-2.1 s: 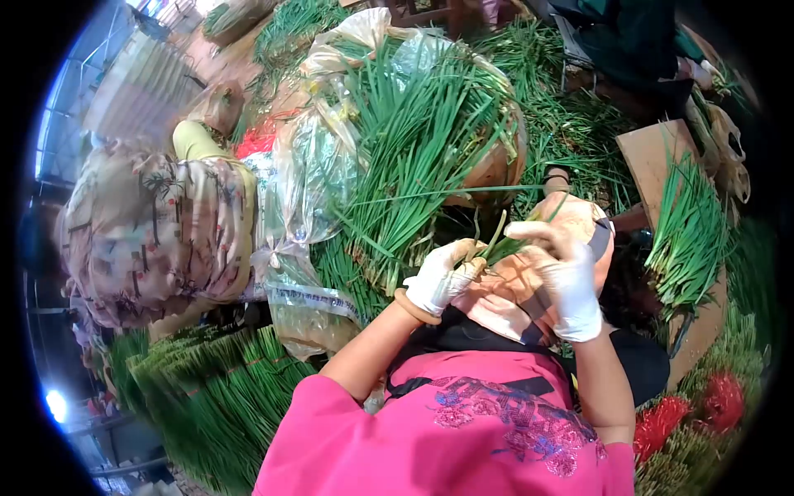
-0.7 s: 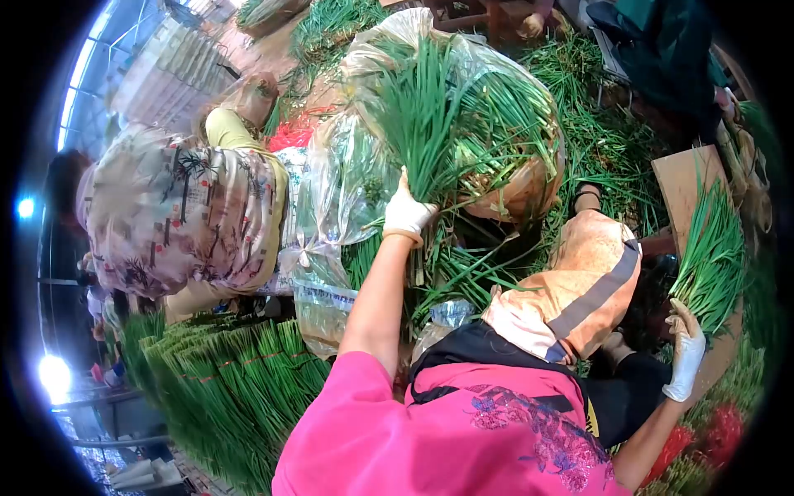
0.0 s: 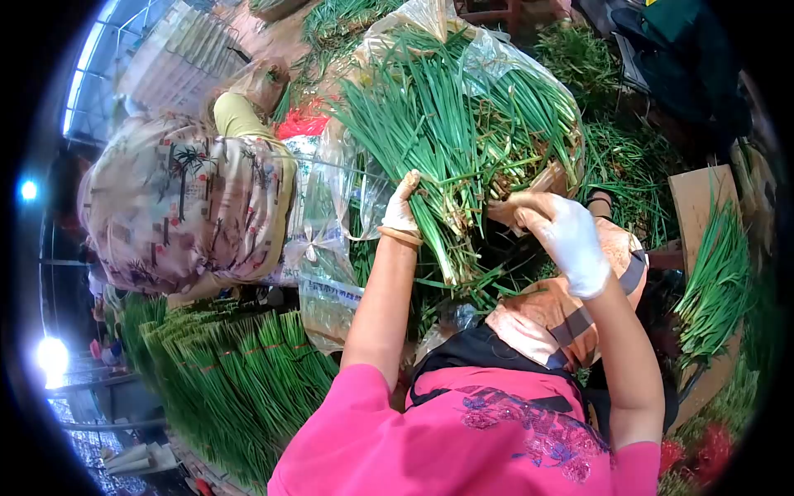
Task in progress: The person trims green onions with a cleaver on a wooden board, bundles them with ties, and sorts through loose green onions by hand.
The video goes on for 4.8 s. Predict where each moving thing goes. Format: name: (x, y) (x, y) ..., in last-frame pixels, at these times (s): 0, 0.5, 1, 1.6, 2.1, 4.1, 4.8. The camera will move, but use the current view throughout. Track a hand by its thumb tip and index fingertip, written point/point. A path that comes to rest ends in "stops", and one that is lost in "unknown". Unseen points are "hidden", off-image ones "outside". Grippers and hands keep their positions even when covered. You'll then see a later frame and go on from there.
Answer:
large bunch of green onions: (416, 174) (412, 190) (382, 228) (379, 246) (558, 291) hidden (742, 288)
left hand: (415, 176)/(420, 171) (393, 204)/(436, 196) (380, 248)/(402, 237) (372, 262)/(414, 230) (472, 334)/(522, 270) unknown
right hand: (524, 213)/(521, 202) (472, 252)/(467, 211) (441, 298)/(442, 259) (438, 308)/(442, 305) (615, 307)/(620, 245) unknown

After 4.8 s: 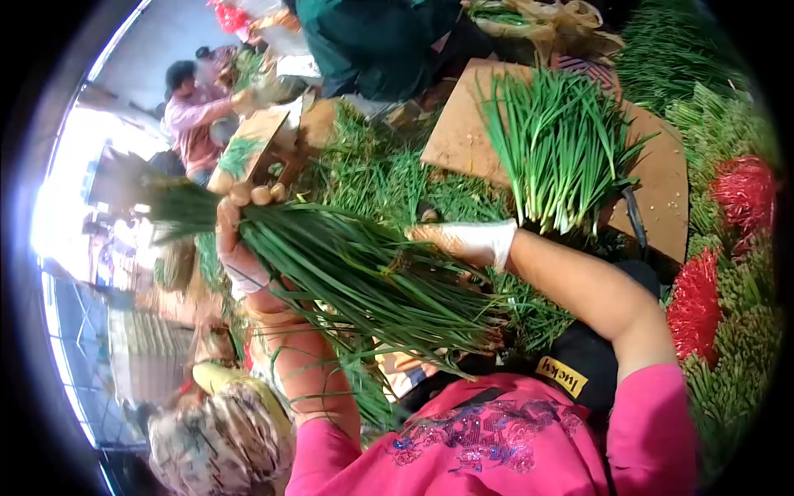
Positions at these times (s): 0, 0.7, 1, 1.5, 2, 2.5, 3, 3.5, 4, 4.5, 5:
large bunch of green onions: (329, 260) (339, 309) (344, 320) (352, 321) (352, 347) (349, 365) (353, 369) (353, 363) (352, 368) (337, 349) (359, 343)
left hand: (221, 204)/(231, 187) (285, 338)/(290, 328) (280, 330)/(281, 320) (277, 342)/(279, 339) (272, 353)/(279, 354) (265, 355)/(272, 348) (269, 362)/(271, 356) (276, 362)/(278, 354) (271, 361)/(276, 357) (259, 327)/(270, 321) (308, 371)/(313, 355)
right hand: (405, 231)/(390, 256) (426, 322)/(407, 288) (430, 348)/(430, 344) (434, 347)/(431, 345) (453, 300)/(457, 296) (434, 361)/(433, 349) (515, 304)/(504, 286) (502, 274)/(497, 275) (447, 345)/(441, 331) (393, 334)/(390, 331) (533, 268)/(529, 282)

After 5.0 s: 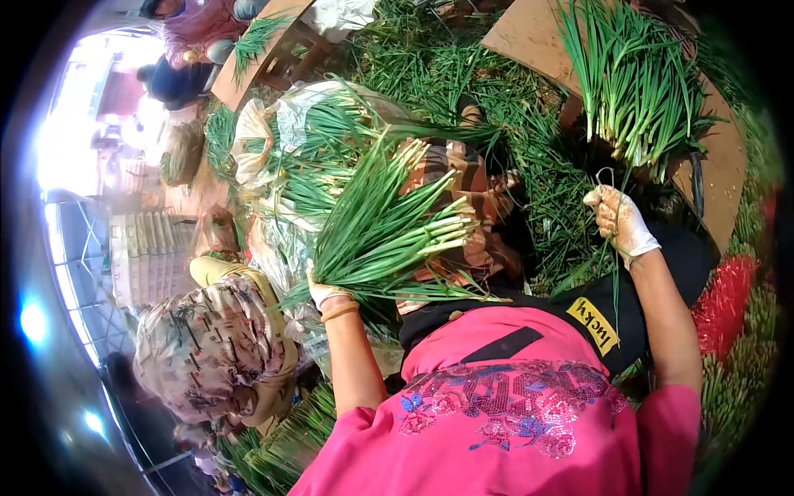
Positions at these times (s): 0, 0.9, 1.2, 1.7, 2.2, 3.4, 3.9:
large bunch of green onions: (372, 236) (383, 226) (355, 236) (376, 26) outside (729, 192) (761, 233)
left hand: (309, 263)/(318, 245) (314, 264)/(323, 243) (274, 252)/(291, 242) outside unknown
right hand: (596, 192)/(588, 205) (566, 225)/(565, 207) (420, 228)/(392, 178) (391, 105)/(394, 30) outside unknown

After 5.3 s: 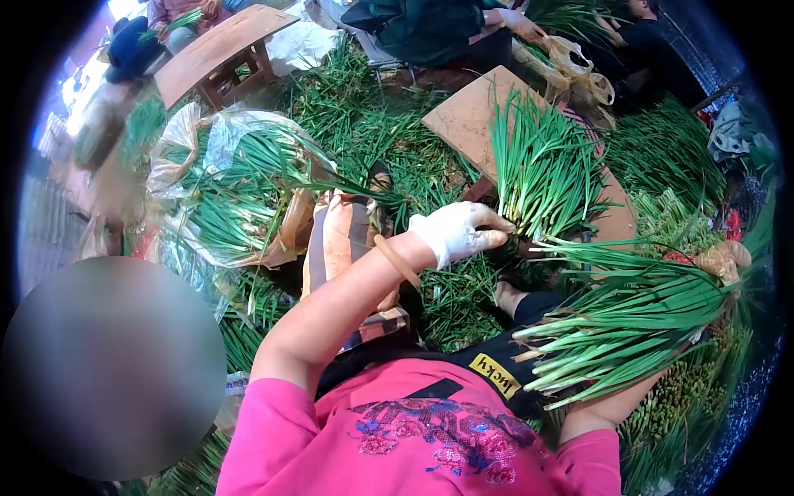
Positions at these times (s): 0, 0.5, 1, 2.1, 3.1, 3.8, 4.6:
large bunch of green onions: (645, 310) (624, 304) (639, 309) (395, 221) (331, 245) (298, 208) (266, 199)
left hand: (501, 241)/(507, 226) (511, 333)/(508, 295) (404, 311)/(401, 302) (345, 163)/(360, 138) (258, 199)/(271, 174) (232, 191)/(248, 176) (206, 206)/(228, 184)
right hand: (734, 283)/(738, 273) (725, 273)/(729, 248) (731, 270)/(734, 258) (521, 167)/(497, 167) (420, 292)/(406, 277) (428, 256)/(414, 250) (516, 283)/(515, 289)

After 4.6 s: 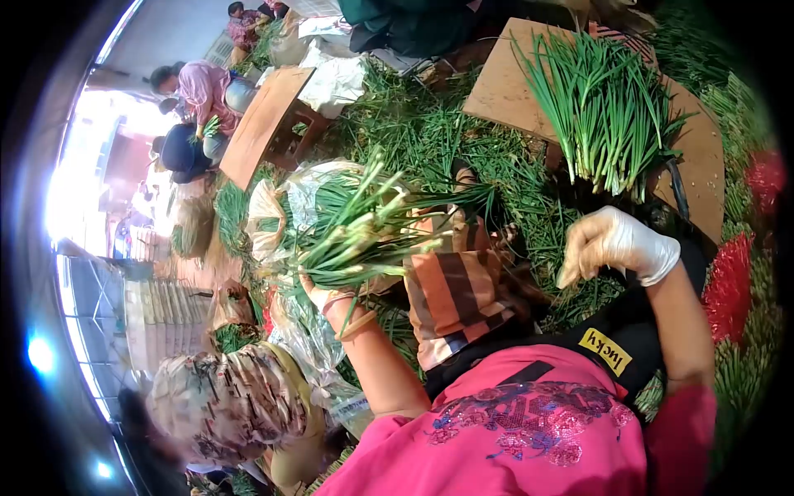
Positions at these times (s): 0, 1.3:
large bunch of green onions: (347, 242) (331, 248)
left hand: (299, 265)/(310, 242) (264, 258)/(276, 240)
right hand: (578, 262)/(578, 269) (520, 284)/(526, 266)

